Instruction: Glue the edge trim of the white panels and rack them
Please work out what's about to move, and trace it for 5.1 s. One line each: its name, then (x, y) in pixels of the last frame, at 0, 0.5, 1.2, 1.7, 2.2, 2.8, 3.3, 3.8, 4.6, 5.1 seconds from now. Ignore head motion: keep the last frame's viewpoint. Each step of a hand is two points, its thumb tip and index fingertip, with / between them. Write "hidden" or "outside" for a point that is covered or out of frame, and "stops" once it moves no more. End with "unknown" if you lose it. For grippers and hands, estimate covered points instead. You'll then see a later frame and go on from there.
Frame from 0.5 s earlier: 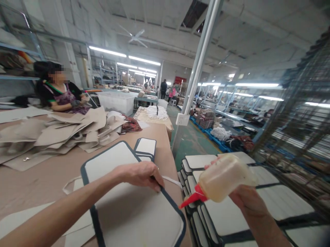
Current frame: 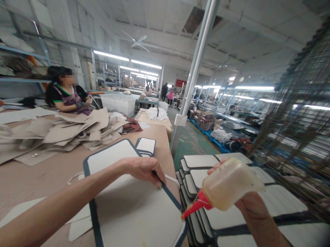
glue squeeze bottle with red nozzle: (227, 185) (233, 188) (227, 192) (227, 201) (227, 201) (227, 200) (223, 193) (217, 193) (209, 179) (201, 189)
white panel with dark edge trim: (131, 202) (123, 200) (117, 208) (118, 201) (115, 196) (118, 201) (128, 199) (129, 201) (132, 203) (129, 205)
left hand: (164, 191)/(166, 191) (156, 178)/(150, 182) (149, 174)/(142, 176) (146, 168)/(139, 170) (142, 164)/(137, 167) (141, 161)/(135, 166) (142, 163)/(137, 169) (142, 166)/(136, 172) (141, 163)/(137, 170) (138, 165)/(135, 171)
right hand: (238, 177)/(225, 162) (237, 192)/(232, 170) (233, 195)/(224, 173) (230, 204)/(224, 185) unknown

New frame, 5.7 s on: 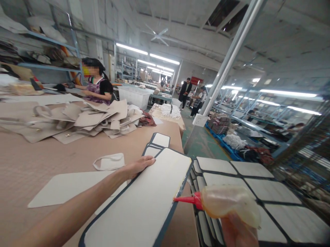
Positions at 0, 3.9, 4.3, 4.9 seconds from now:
glue squeeze bottle with red nozzle: (226, 202) hidden (210, 199) (244, 197)
white panel with dark edge trim: (146, 200) (164, 155) (183, 174) (188, 179)
left hand: (159, 161)/(155, 164) (150, 160)/(156, 156) (166, 177)/(169, 178) (190, 168)/(192, 164)

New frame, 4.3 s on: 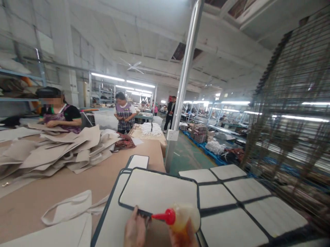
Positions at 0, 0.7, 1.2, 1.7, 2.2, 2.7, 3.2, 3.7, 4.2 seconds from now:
glue squeeze bottle with red nozzle: (183, 219) (207, 205) (229, 192) (223, 198) (229, 211) (232, 216) (235, 220) (231, 218) (219, 213)
white panel with dark edge trim: (159, 197) (160, 202) (134, 221) (121, 235) (117, 235) (114, 229) (114, 226) (124, 223) (129, 223)
left hand: (139, 206)/(143, 207) (161, 188)/(164, 183) (145, 201)/(152, 198) (135, 208)/(148, 203) (136, 205)/(147, 203) (135, 200)/(145, 199) (133, 196)/(141, 196) (136, 194)/(144, 191) (141, 195)/(146, 192)

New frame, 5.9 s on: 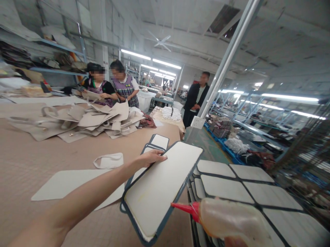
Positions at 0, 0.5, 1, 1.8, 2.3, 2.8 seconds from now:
glue squeeze bottle with red nozzle: hidden hidden (234, 191) (224, 188) (220, 187) (220, 192)
white panel with dark edge trim: (162, 185) (164, 181) (167, 182) (174, 182) (179, 188) (179, 191)
left hand: (171, 159)/(168, 159) (171, 157)/(168, 157) (173, 162)/(172, 159) (176, 165)/(175, 161) (177, 172)/(178, 168) (170, 180)/(179, 170)

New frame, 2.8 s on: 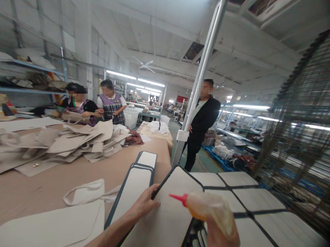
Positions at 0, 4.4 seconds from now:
white panel with dark edge trim: (168, 216) outside
left hand: (157, 206)/(166, 191) outside

